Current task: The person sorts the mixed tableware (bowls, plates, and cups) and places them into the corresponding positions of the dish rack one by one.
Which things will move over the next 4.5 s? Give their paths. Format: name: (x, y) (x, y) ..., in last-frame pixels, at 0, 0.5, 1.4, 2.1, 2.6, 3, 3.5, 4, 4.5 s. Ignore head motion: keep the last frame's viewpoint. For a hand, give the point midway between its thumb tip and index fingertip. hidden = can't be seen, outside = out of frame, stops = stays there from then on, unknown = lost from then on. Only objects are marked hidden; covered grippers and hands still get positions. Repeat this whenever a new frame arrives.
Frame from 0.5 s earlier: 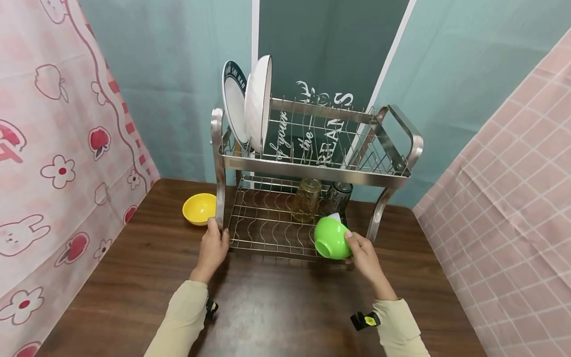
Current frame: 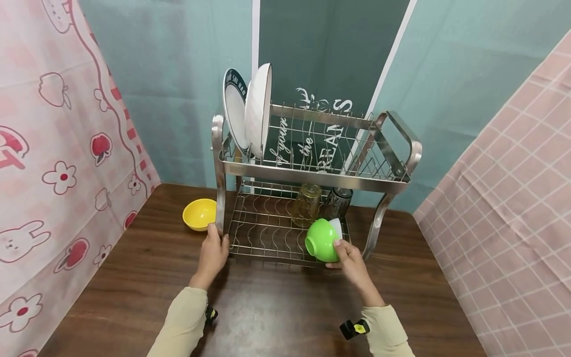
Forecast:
right hand: (338, 245) (331, 245) (328, 242) (334, 240) (337, 245) (337, 246) (337, 250) (341, 250) (352, 251)

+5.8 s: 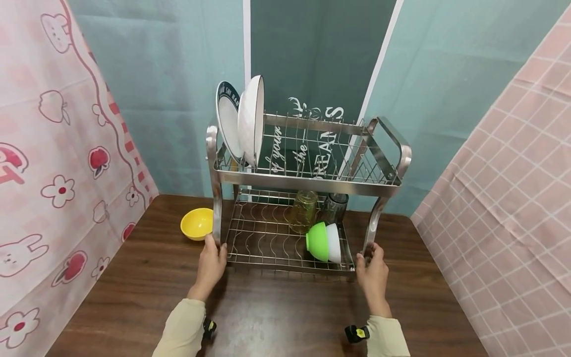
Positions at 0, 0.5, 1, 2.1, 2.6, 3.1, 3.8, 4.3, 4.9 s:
yellow bowl: (198, 224) (198, 224) (198, 224) (198, 224) (198, 224) (197, 224) (194, 229) (194, 230) (184, 232)
left hand: (222, 245) (226, 246) (217, 248) (199, 242) (198, 241) (200, 243) (206, 246) (204, 246) (191, 249)

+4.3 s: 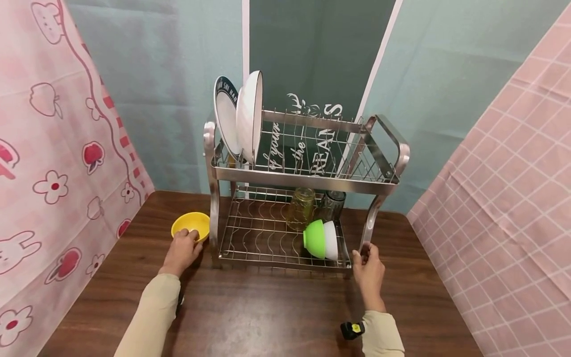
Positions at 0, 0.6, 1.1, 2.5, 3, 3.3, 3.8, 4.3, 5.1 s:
yellow bowl: (191, 227) (180, 229) (179, 229) (183, 252) (191, 261) (194, 266) (203, 273) (215, 274) (235, 257)
left hand: (201, 244) (188, 247) (187, 247) (186, 270) (191, 277) (194, 277) (202, 278) (214, 278) (234, 277)

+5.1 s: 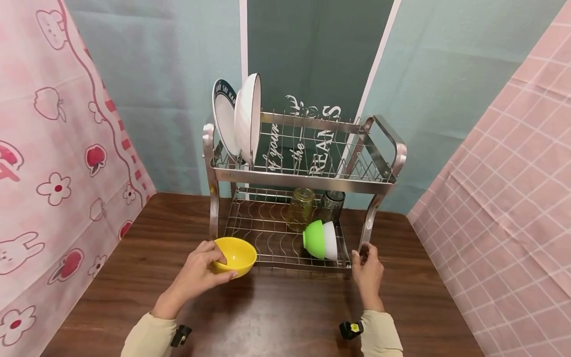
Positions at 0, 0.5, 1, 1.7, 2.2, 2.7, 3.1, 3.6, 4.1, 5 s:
yellow bowl: (234, 256) (241, 251) (255, 246) (263, 241) (270, 238) (276, 239) (281, 239) (285, 239) stops
left hand: (233, 276) (248, 274) (262, 271) (271, 264) (277, 261) (285, 260) (290, 259) (294, 259) (295, 256) (299, 255)

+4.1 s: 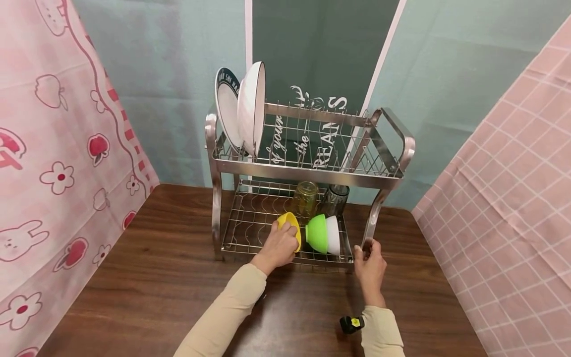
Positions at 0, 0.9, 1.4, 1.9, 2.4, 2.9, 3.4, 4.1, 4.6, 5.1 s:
yellow bowl: (289, 231) (290, 229) (293, 226) (296, 226) (295, 227) (298, 227) (301, 227) stops
left hand: (298, 250) (301, 249) (308, 246) (314, 245) (316, 248) (321, 248) (323, 248) (323, 250) stops

